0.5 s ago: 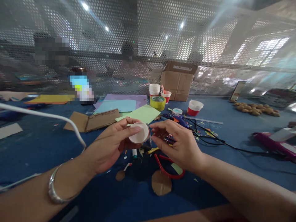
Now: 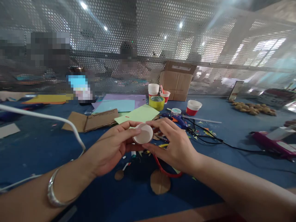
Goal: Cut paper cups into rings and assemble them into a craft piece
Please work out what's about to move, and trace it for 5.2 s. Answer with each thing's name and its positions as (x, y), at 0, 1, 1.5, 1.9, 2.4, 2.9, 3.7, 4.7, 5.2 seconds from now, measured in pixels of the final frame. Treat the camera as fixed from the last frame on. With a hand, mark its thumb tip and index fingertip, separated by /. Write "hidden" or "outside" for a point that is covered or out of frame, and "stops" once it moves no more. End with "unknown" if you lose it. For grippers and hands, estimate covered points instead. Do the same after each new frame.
white cut-down paper cup piece with red stripe: (143, 134) (146, 134) (150, 130) (148, 137) (146, 138) (146, 138) (146, 137) (146, 136) (143, 128)
left hand: (144, 128)/(147, 126) (145, 126)/(152, 122) (142, 124)/(149, 119) (143, 132)/(145, 121) (147, 148)/(148, 127) (148, 151)/(149, 128) (149, 150)/(146, 130) (149, 149)/(148, 128) (142, 123)/(144, 121)
right hand: (144, 144)/(145, 125) (143, 142)/(146, 125) (145, 141)/(151, 123) (143, 152)/(153, 127) (149, 151)/(152, 129) (151, 149)/(145, 129) (152, 147)/(145, 125) (152, 147)/(147, 124) (149, 142)/(147, 120)

